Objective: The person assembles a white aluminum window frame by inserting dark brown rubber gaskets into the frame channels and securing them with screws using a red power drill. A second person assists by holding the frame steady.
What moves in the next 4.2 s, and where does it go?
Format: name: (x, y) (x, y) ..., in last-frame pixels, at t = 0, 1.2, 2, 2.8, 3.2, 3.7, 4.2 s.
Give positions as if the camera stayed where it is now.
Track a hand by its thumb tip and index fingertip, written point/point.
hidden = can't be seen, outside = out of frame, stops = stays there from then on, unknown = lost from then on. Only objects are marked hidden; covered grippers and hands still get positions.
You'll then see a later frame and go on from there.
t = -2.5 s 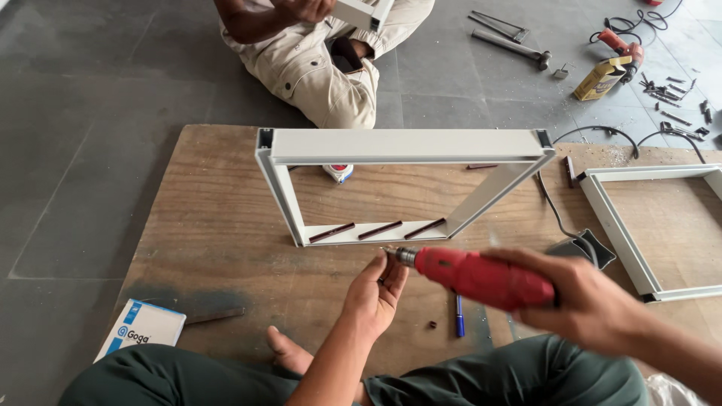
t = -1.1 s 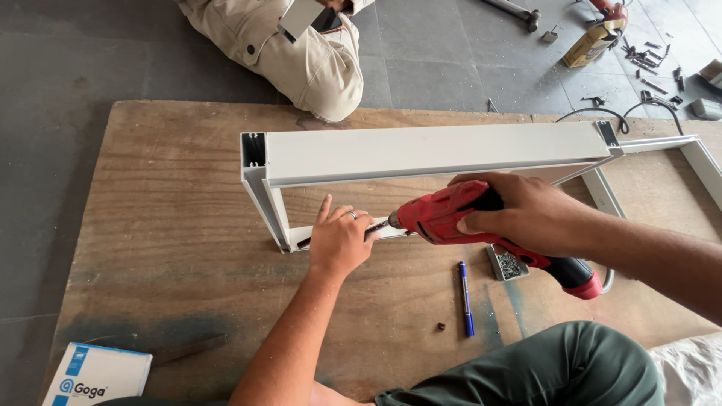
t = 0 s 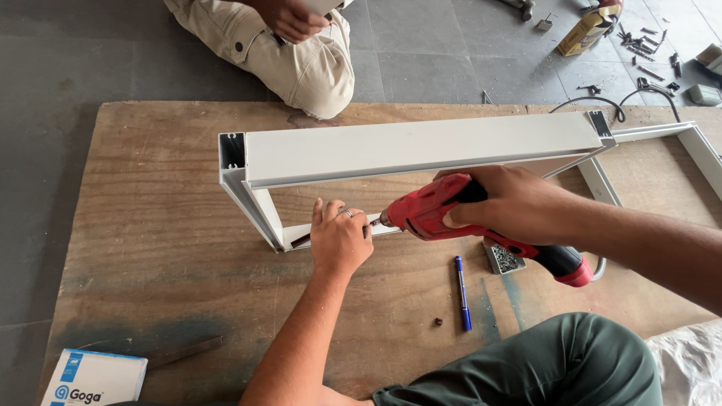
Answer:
red power drill: (442, 210) (418, 202) (408, 207) (399, 207) stops
dark brown strip: (371, 224) (365, 228) (359, 231) stops
right hand: (444, 219)/(446, 185) (412, 207)/(425, 190) (405, 213)/(422, 198) (398, 218)/(420, 199) (401, 219)/(424, 202) (392, 218)/(412, 204) (399, 221)/(419, 200)

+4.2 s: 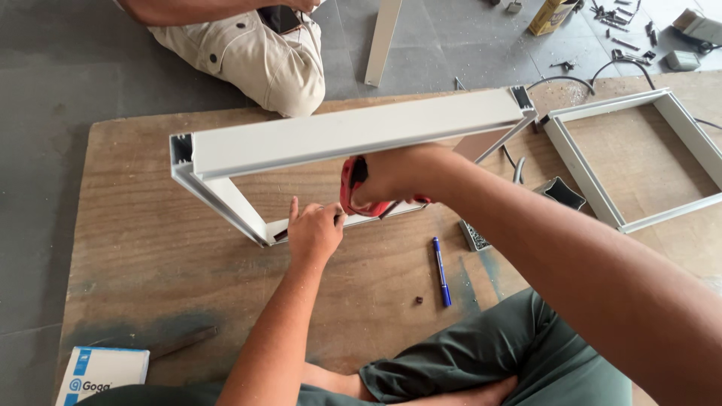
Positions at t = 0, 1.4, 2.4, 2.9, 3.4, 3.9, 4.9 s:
red power drill: (359, 192) (609, 225) (549, 181) (563, 179) (560, 222) (556, 240) (531, 234)
dark brown strip: (337, 219) (355, 217) (365, 217) stops
left hand: (343, 216)/(340, 215) (341, 236)/(332, 222) (471, 235)/(472, 233) (476, 231)/(476, 228) (406, 217)/(411, 220) (425, 213)/(433, 218) (386, 230)/(372, 218)
right hand: (362, 206)/(382, 186) (583, 237)/(589, 209) (554, 187)/(572, 176) (570, 185)/(582, 176) (581, 241)/(580, 205) (582, 260)/(575, 223) (561, 242)/(542, 213)

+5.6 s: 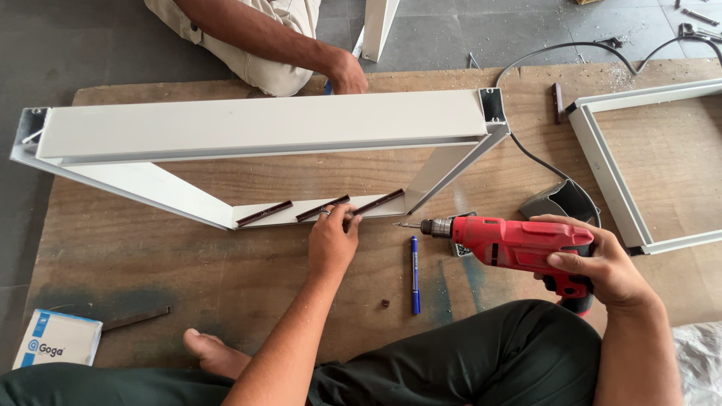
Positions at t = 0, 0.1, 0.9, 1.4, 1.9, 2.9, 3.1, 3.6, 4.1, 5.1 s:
red power drill: (521, 245) (521, 245) (521, 245) (520, 244) (515, 242) (526, 231) (524, 229) (500, 228) stops
dark brown strip: (378, 203) (378, 203) (393, 197) (396, 195) (397, 193) (379, 200) stops
small metal screw: (403, 226) (403, 225) (403, 223) (405, 223) (404, 218) (402, 212) (397, 208) (384, 210) stops
left hand: (359, 217)/(352, 210) (359, 218)/(352, 210) (394, 220)/(391, 180) (396, 221)/(396, 193) (397, 215)/(398, 188) (346, 224)/(341, 193) (352, 225)/(341, 205) (368, 221)/(353, 202) (363, 218)/(354, 205) (358, 218)/(354, 209)
right hand: (551, 259)/(539, 222) (549, 258)/(539, 222) (553, 259)/(542, 223) (552, 261)/(541, 226) (545, 254)/(534, 222) (558, 248)/(550, 207) (553, 245)/(554, 207) (518, 245)/(529, 207) (518, 252)/(524, 210) (509, 247)/(526, 208)

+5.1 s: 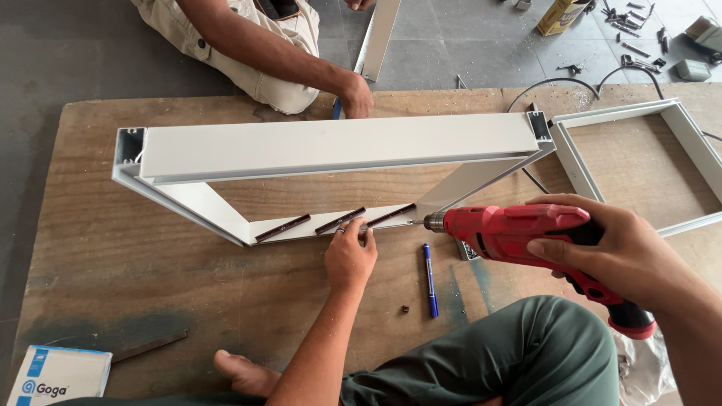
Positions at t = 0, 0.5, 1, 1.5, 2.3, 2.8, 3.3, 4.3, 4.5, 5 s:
red power drill: (514, 233) (508, 231) (458, 213) (441, 211) (417, 205) stops
right hand: (530, 249)/(537, 214) (522, 245)/(528, 211) (447, 226)/(483, 203) (433, 222)/(467, 194) (407, 222)/(441, 206) (407, 205)/(427, 186) (406, 205)/(438, 187) (403, 198)/(432, 200) (404, 199)/(435, 193) (404, 202)/(430, 182)

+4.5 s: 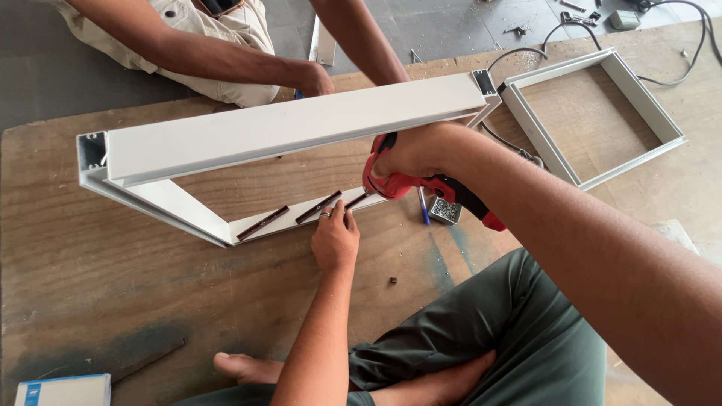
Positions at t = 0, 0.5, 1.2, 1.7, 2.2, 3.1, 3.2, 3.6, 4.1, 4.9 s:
red power drill: (389, 175) (394, 176) (397, 178) (393, 177) (397, 178) (460, 177) (508, 189) (539, 156) (511, 178) (506, 167)
right hand: (375, 175)/(403, 165) (375, 177)/(397, 155) (375, 176)/(398, 157) (371, 178)/(395, 155) (371, 176)/(393, 154) (447, 223)/(447, 178) (500, 236)/(498, 180) (530, 202)/(543, 158) (512, 226)/(513, 183) (380, 229)/(391, 185)

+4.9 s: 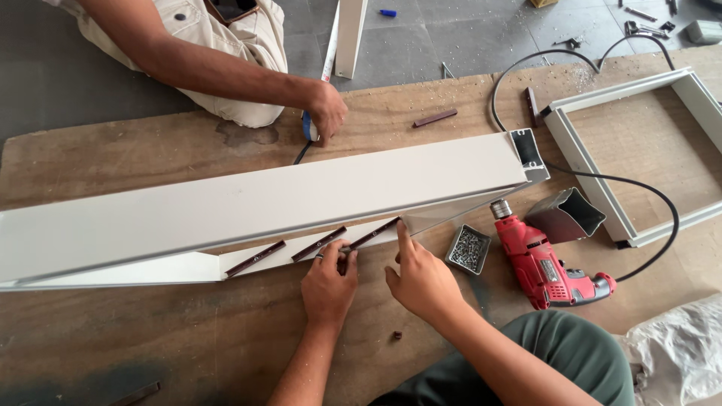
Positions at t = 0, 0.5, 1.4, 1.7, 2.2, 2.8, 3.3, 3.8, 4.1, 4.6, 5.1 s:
right hand: (388, 271)/(405, 221) (457, 205)/(454, 194) (406, 213)/(398, 209) (405, 213)/(395, 211) (407, 208)/(404, 206) (451, 248)/(449, 236) (435, 244)/(428, 236) (412, 214)/(397, 211) (409, 214)/(395, 213) stops

